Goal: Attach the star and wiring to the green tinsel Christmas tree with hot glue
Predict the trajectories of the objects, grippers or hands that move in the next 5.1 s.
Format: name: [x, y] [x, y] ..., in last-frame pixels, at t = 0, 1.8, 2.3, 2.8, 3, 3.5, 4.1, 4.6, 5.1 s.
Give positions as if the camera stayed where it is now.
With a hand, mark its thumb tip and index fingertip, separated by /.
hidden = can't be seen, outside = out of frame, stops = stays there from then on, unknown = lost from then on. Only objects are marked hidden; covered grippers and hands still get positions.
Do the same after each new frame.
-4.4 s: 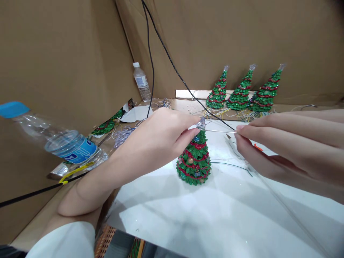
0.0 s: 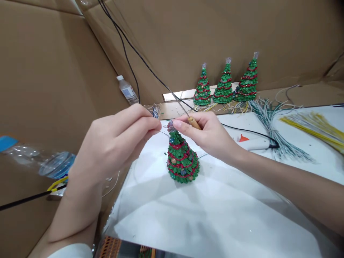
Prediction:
green tinsel Christmas tree with star: [182, 158] [179, 157] [179, 157] [179, 162] [179, 164] [180, 160] [181, 159] [181, 159] [184, 159]
wooden-handled awl: [189, 117] [199, 106] [200, 105] [249, 107] [297, 116] [297, 140] [297, 156] stops
right hand: [171, 127]/[178, 137] [188, 110]/[189, 115] [191, 112]/[190, 116] [238, 109]/[233, 115] [289, 115]/[272, 121] [293, 134]/[286, 131] [284, 145]/[288, 142] [285, 147]/[289, 144] [284, 146]/[290, 146]

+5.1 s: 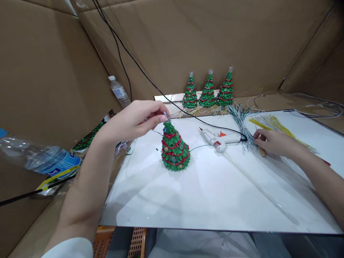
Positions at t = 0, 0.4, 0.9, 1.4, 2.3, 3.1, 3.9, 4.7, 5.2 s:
green tinsel Christmas tree with star: [174, 148] [174, 149] [177, 150] [176, 151] [176, 150] [176, 150] [171, 146] [169, 146] [166, 145]
left hand: [167, 119]/[168, 121] [169, 119]/[168, 123] [169, 124]/[174, 128] [165, 118]/[176, 123] [160, 122]/[173, 121] [169, 122]/[163, 124] [168, 115]/[156, 122] [168, 113]/[151, 120] [167, 111]/[149, 120]

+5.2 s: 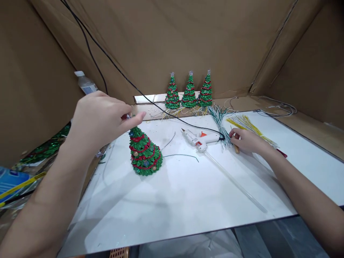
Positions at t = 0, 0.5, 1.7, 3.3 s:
wooden-handled awl: [235, 146] [236, 147] hidden [249, 138]
left hand: [142, 114]/[121, 125] [133, 112]/[112, 124] [139, 118]/[133, 120] [138, 119]/[131, 125]
right hand: [231, 140]/[230, 139] [229, 140]/[231, 138] [238, 135]/[238, 132] [260, 76]/[254, 83]

